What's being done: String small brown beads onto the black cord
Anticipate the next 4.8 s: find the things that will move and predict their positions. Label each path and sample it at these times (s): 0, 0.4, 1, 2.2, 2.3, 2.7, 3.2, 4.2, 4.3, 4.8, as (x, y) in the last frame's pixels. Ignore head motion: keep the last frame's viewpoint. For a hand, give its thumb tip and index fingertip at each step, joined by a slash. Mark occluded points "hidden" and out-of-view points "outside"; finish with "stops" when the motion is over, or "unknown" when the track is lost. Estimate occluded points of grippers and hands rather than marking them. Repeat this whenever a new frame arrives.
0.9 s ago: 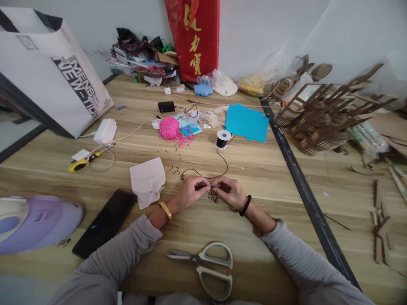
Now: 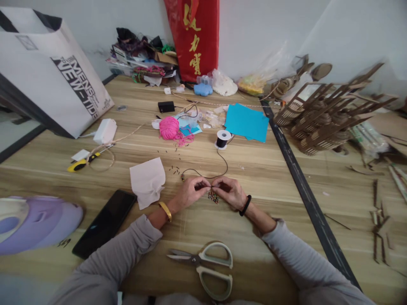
left hand: (210, 189)/(210, 190) (208, 190)/(209, 188) (209, 189)/(208, 189) (209, 189)/(208, 190) (209, 189)/(208, 190) (209, 189)/(209, 190) (209, 189)/(210, 190) (210, 188)/(210, 185) stops

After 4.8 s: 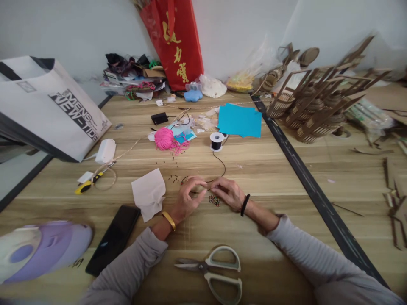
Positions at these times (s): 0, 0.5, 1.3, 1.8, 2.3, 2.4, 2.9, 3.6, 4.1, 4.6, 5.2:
left hand: (205, 190)/(207, 189) (204, 187)/(206, 187) (205, 191)/(206, 192) (209, 194)/(210, 192) (207, 192)/(209, 192) (208, 193)/(209, 193) (209, 194)/(210, 195) stops
right hand: (212, 189)/(211, 192) (212, 190)/(212, 192) (212, 189)/(213, 192) (211, 191)/(211, 193) (210, 193)/(212, 193) (210, 192)/(212, 194) (210, 193)/(211, 196) (214, 189)/(216, 189) (219, 195)/(229, 194) (222, 197)/(224, 194) (216, 200)/(220, 199)

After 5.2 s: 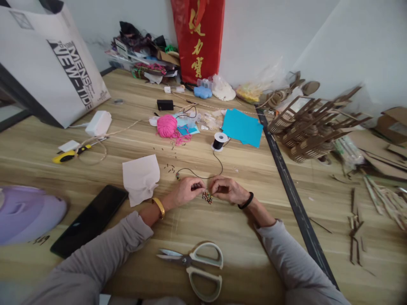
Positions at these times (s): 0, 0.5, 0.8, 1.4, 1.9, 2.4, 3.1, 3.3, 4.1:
small brown bead: hidden hidden hidden (211, 196) (211, 189) (211, 188) (211, 186) (209, 188) (209, 189)
right hand: (212, 196)/(214, 196) (212, 197)/(212, 199) (211, 197)/(211, 199) (211, 197)/(211, 200) (210, 190)/(211, 190) (211, 190)/(212, 189) (211, 188)/(210, 187) (209, 189)/(209, 188) (208, 190)/(209, 190)

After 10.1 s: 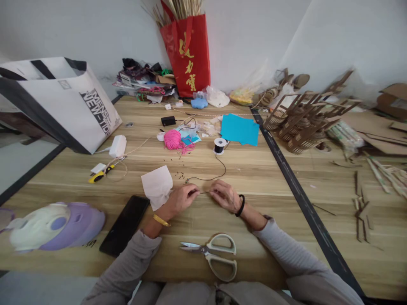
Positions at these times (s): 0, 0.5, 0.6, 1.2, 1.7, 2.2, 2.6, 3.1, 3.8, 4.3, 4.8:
left hand: (198, 193)/(199, 194) (210, 194)/(214, 192) (210, 193)/(213, 191) (209, 191)/(209, 194) stops

